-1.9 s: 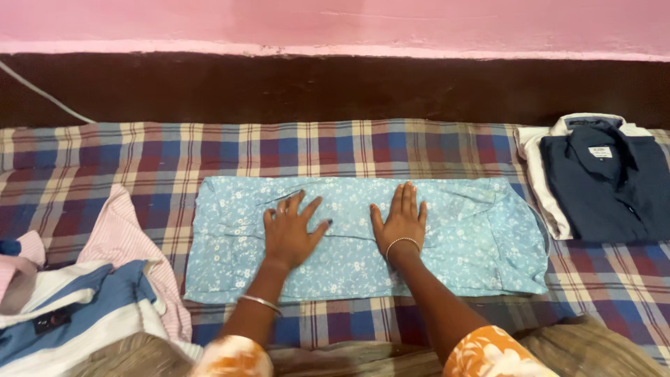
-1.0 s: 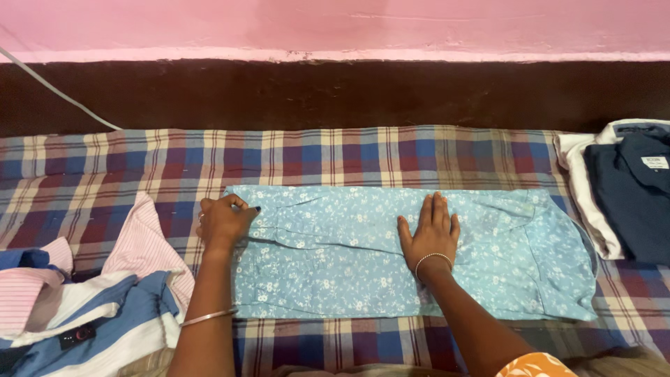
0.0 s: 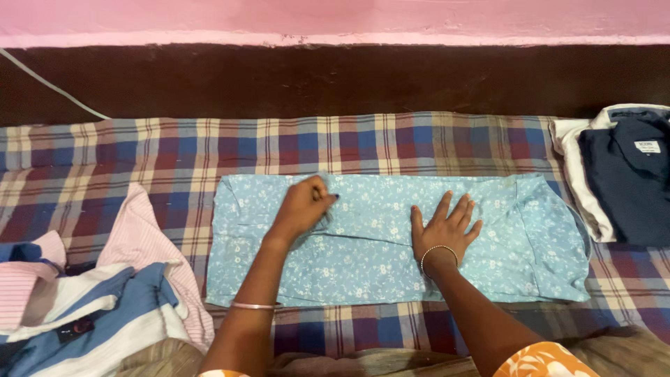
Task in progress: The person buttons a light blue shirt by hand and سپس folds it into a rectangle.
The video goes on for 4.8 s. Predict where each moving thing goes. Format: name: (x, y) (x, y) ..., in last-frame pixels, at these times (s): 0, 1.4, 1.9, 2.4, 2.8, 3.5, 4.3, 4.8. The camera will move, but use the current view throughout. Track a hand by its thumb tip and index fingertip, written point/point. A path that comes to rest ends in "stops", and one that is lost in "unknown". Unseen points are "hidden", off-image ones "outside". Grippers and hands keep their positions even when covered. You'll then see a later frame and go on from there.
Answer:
left hand: (330, 193)/(322, 197) (367, 217)/(366, 185) (370, 223)/(364, 190) (353, 217)/(346, 184) (258, 265)/(261, 227) (278, 250)/(272, 217) (345, 243)/(350, 230) (358, 230)/(354, 202)
right hand: (416, 209)/(453, 193) (413, 208)/(450, 191) (414, 207)/(450, 191) (416, 206)/(453, 190) (406, 215)/(434, 186) (422, 261)/(433, 210) stops

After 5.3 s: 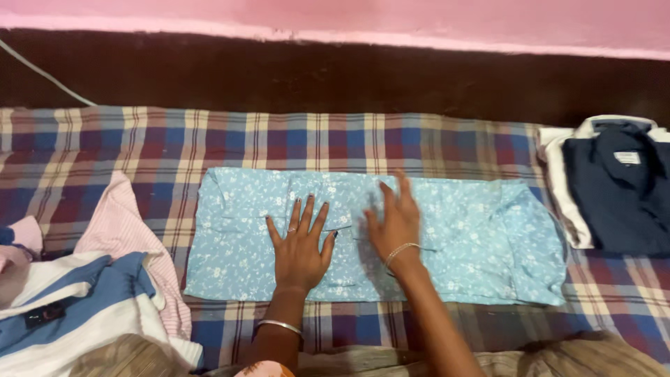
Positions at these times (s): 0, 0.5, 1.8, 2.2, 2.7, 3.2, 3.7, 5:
left hand: (331, 234)/(327, 205) (331, 232)/(325, 200) (325, 232)/(320, 203) (326, 234)/(321, 204) (326, 235)/(320, 205) (322, 227)/(314, 198) (225, 216)/(198, 210) (240, 187)/(243, 182)
right hand: (367, 212)/(383, 183) (333, 206)/(350, 176) (427, 201)/(462, 182) (389, 209)/(423, 180) (332, 247)/(340, 209) stops

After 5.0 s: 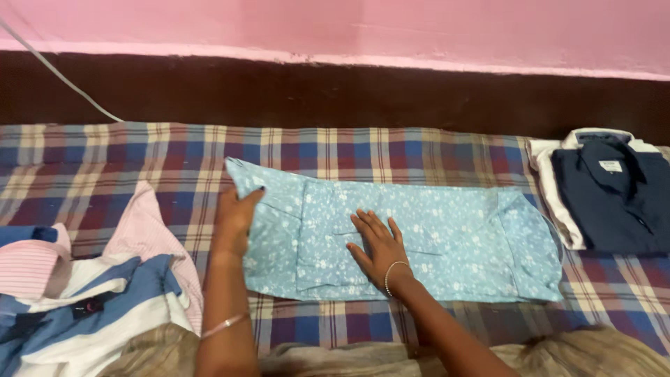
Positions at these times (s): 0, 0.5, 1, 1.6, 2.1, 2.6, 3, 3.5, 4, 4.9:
light blue floral shirt: (396, 240) (439, 237) (457, 241) (423, 239) (407, 236) (400, 240) (403, 240) (401, 239) (402, 242) (409, 243)
left hand: (262, 191)/(263, 187) (387, 190)/(385, 193) (383, 202)/(361, 190) (349, 213)/(339, 186) (358, 236)/(344, 210) (357, 236)/(343, 209) (356, 237)/(344, 209) (355, 237)/(343, 210) (355, 237)/(343, 210) (359, 240)/(337, 209)
right hand: (349, 244)/(351, 214) (407, 214)/(372, 214) (453, 238)/(451, 228) (432, 247)/(449, 210) (420, 221)/(401, 190) (435, 246)/(437, 250) (423, 257)/(444, 267) (421, 258)/(440, 258) (434, 209)/(440, 216) (381, 230)/(398, 192)

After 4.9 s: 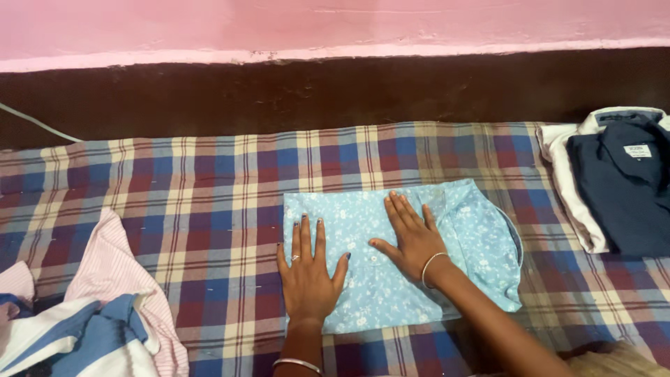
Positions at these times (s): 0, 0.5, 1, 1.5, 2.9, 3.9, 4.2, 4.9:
light blue floral shirt: (400, 257) (400, 257) (400, 257) (400, 257) (391, 259) (337, 286) (373, 277) (399, 254)
left hand: (346, 256)/(320, 221) (346, 255)/(326, 223) (345, 257)/(324, 233) (346, 255)/(325, 226) (299, 237)/(288, 239) (284, 226)/(260, 213) (365, 223)/(339, 212) (371, 242)/(360, 226)
right hand: (371, 242)/(390, 198) (335, 229)/(331, 193) (297, 202)/(291, 190) (318, 196)/(303, 220) (382, 254)/(402, 217) (400, 272)/(392, 266) (442, 257)/(430, 249) (440, 251)/(442, 227)

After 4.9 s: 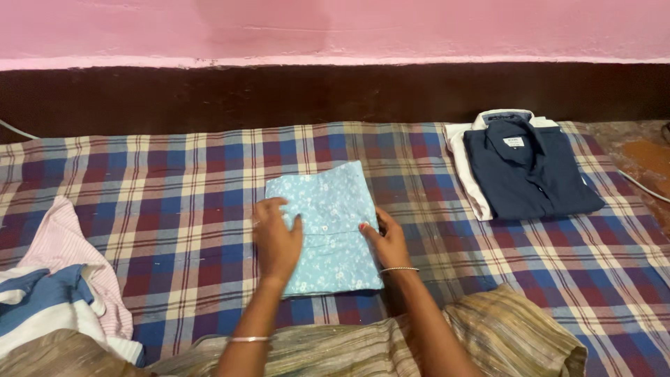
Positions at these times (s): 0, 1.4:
left hand: (299, 220)/(289, 207) (283, 226)/(270, 222)
right hand: (361, 227)/(363, 208) (325, 253)/(346, 212)

